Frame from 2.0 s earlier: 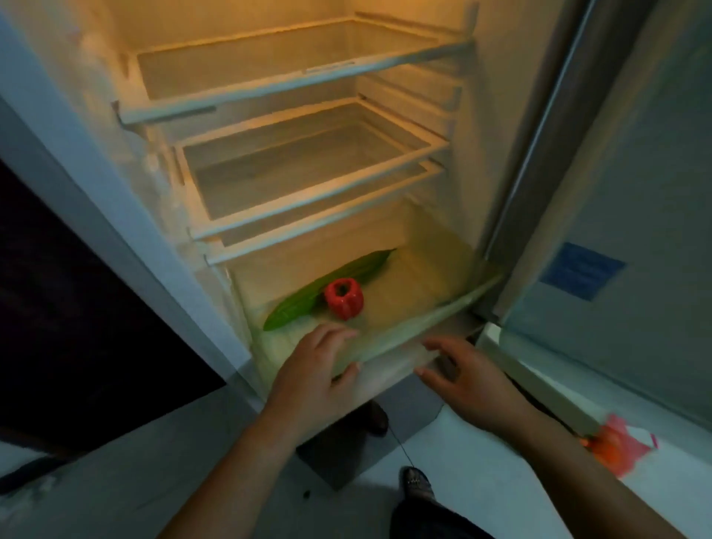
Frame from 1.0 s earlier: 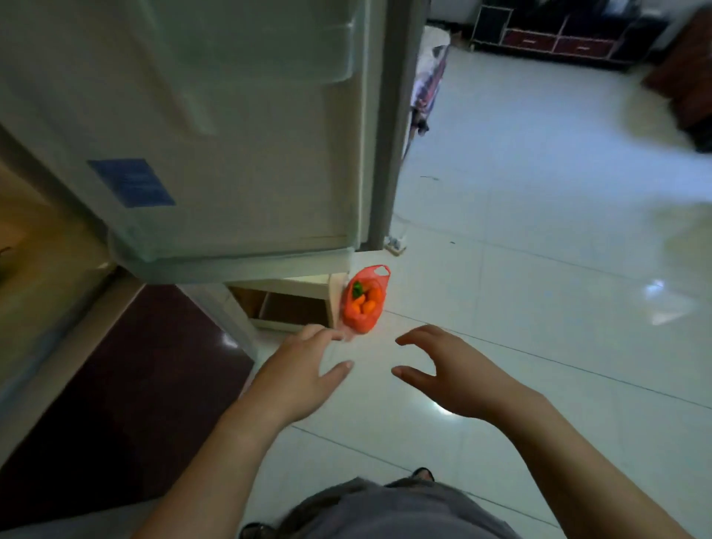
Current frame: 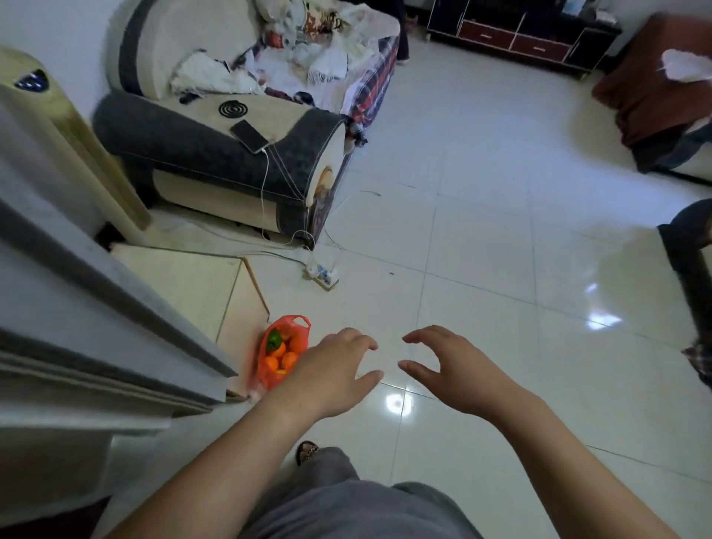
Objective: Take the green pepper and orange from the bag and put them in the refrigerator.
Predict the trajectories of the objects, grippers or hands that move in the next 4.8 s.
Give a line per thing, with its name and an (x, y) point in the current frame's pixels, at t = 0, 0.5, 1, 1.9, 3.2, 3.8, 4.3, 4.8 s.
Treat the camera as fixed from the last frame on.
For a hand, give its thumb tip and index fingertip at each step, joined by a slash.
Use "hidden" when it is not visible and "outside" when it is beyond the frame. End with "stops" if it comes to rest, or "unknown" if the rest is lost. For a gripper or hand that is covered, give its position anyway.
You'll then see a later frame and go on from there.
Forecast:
red plastic bag: (280, 355) (280, 355) (280, 355) (280, 355) (291, 349) (295, 350) stops
left hand: (384, 368)/(381, 339) (309, 276)/(297, 265) (289, 285)/(280, 285) (272, 365)/(255, 364) (271, 362)/(271, 361) (287, 364)/(271, 354) (289, 358)/(271, 353) (274, 368)/(266, 359)
right hand: (398, 360)/(400, 335) (322, 257)/(314, 248) (307, 249)/(290, 247) (278, 337)/(265, 335) (277, 322)/(271, 322) (283, 333)/(268, 333) (285, 341)/(267, 341) (283, 343)/(264, 342)

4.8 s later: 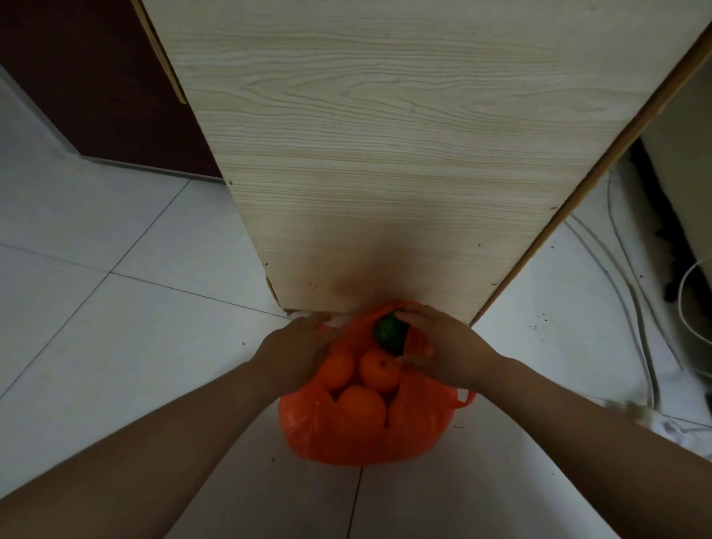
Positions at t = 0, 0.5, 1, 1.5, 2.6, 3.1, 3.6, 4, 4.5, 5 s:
red plastic bag: (367, 400) (360, 442) (358, 446) (357, 449) (360, 457) (359, 451) (387, 418) (373, 432) (379, 438) (403, 396)
green bell pepper: (390, 333) (392, 369) (398, 371) (393, 377) (337, 332) (300, 384) (330, 348) (305, 370) (319, 397) (327, 349)
left hand: (331, 343)/(351, 321) (348, 374)/(356, 344) (341, 379)/(350, 355) (329, 373)/(342, 353) (350, 352)/(333, 309) (311, 398)/(294, 364) (342, 362)/(327, 330) (320, 387)/(302, 352) (338, 410)/(328, 370) (345, 363)/(323, 334)
right hand: (396, 357)/(393, 306) (397, 365)/(390, 336) (393, 379)/(401, 347) (388, 394)/(384, 345) (385, 360)/(392, 303) (431, 382)/(419, 357) (465, 306)/(454, 294) (409, 425)/(393, 367) (441, 434)/(426, 423) (479, 365)/(470, 360)

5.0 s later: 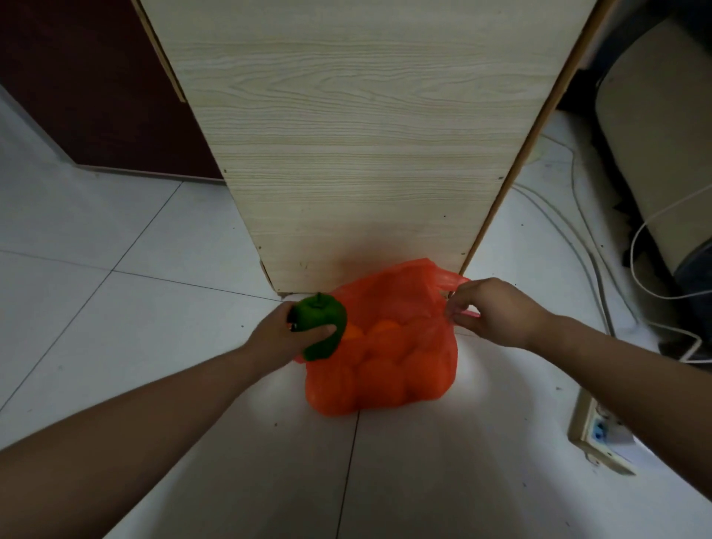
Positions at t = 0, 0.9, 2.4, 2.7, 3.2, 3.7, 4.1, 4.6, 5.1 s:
red plastic bag: (384, 345) (379, 382) stops
green bell pepper: (319, 325) (338, 328) (327, 337) (328, 333) (324, 334) (333, 329) (333, 318) (311, 314) (350, 236)
orange: (387, 339) (387, 339) (391, 348) (390, 348) (390, 348) (397, 319) (390, 307) (381, 299) (539, 154)
left hand: (333, 325)/(314, 304) (349, 348)/(340, 301) (342, 345)/(323, 311) (341, 339)/(324, 307) (341, 342)/(321, 311) (348, 338)/(329, 302) (346, 323)/(328, 290) (320, 311)/(301, 295) (374, 203)/(331, 215)
right hand: (450, 319)/(443, 317) (397, 318)/(383, 281) (394, 352)/(381, 327) (398, 348)/(380, 329) (398, 358)/(379, 331) (401, 341)/(388, 292) (388, 323)/(388, 274) (379, 317)/(384, 273) (494, 279)/(498, 161)

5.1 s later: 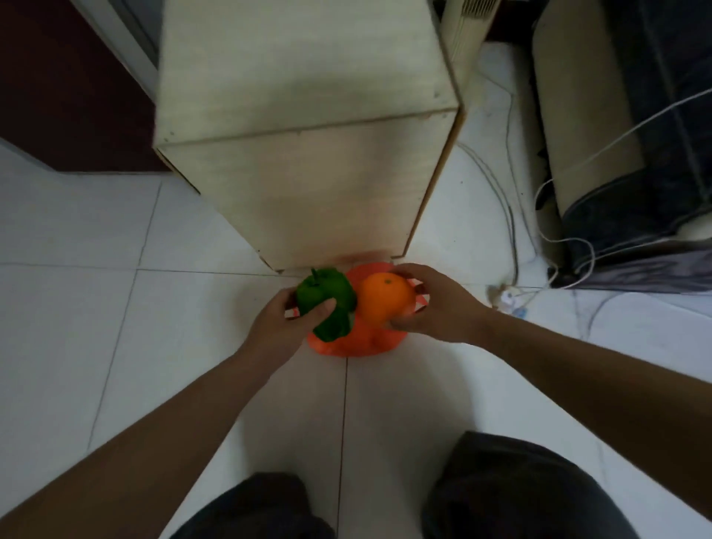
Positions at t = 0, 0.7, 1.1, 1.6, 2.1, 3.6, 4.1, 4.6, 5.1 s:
green bell pepper: (326, 302) hidden hidden hidden hidden outside outside outside outside

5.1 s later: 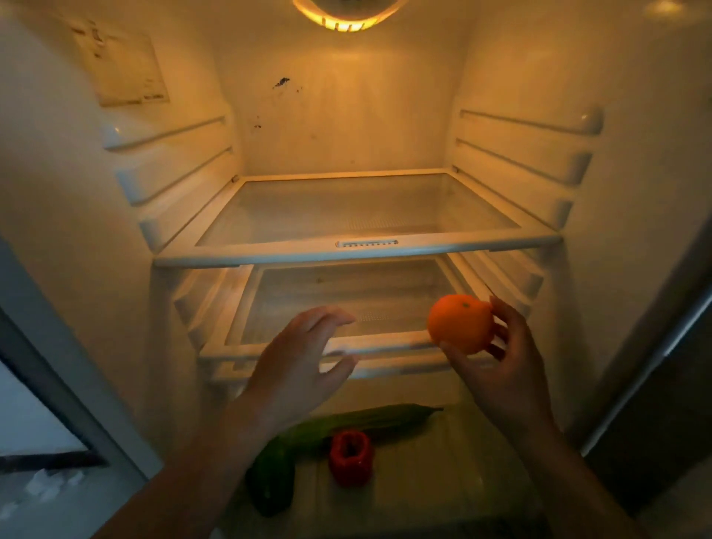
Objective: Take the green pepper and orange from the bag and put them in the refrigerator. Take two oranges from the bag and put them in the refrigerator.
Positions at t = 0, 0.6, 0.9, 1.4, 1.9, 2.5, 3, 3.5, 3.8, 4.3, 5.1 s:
orange: (461, 323) (467, 309) (465, 302) (463, 292) (468, 293) (468, 293) (468, 293) hidden hidden hidden hidden
left hand: (362, 357)/(360, 319) (390, 337)/(387, 308) (393, 339)/(386, 309) (395, 341)/(387, 310) (381, 370)/(375, 328) outside outside unknown
right hand: (441, 347)/(488, 295) (445, 327)/(483, 286) (447, 320)/(473, 285) (452, 309)/(473, 277) (436, 418)/(454, 382) outside outside unknown

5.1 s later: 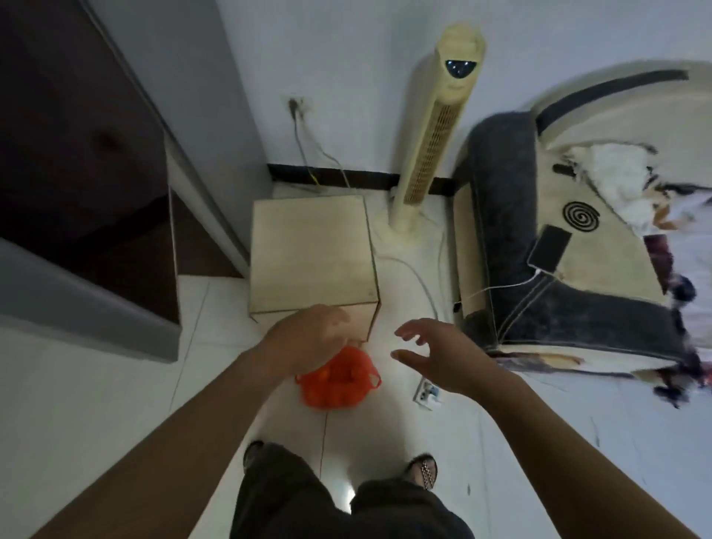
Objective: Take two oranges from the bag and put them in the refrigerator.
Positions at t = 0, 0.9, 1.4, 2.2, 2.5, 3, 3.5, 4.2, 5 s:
red plastic bag: (338, 379) (338, 384) (341, 390) (349, 403) stops
orange: hidden (321, 376) (321, 376) (333, 380) (329, 380) (331, 382) (337, 384) (328, 373) (378, 369)
left hand: (348, 333)/(351, 313) (316, 378)/(300, 367) (326, 392)/(318, 381) (337, 383)/(335, 370) (332, 392)/(325, 375) (332, 394)/(325, 377) (344, 392)/(334, 374) (338, 381)/(330, 374) (351, 395)/(352, 385)
right hand: (391, 353)/(392, 333) (353, 374)/(354, 356) (351, 378)/(354, 359) (351, 373)/(346, 361) (346, 377)/(341, 365) (351, 375)/(348, 363) (360, 380)/(357, 373) (345, 390)/(337, 365) (376, 387)/(369, 367)

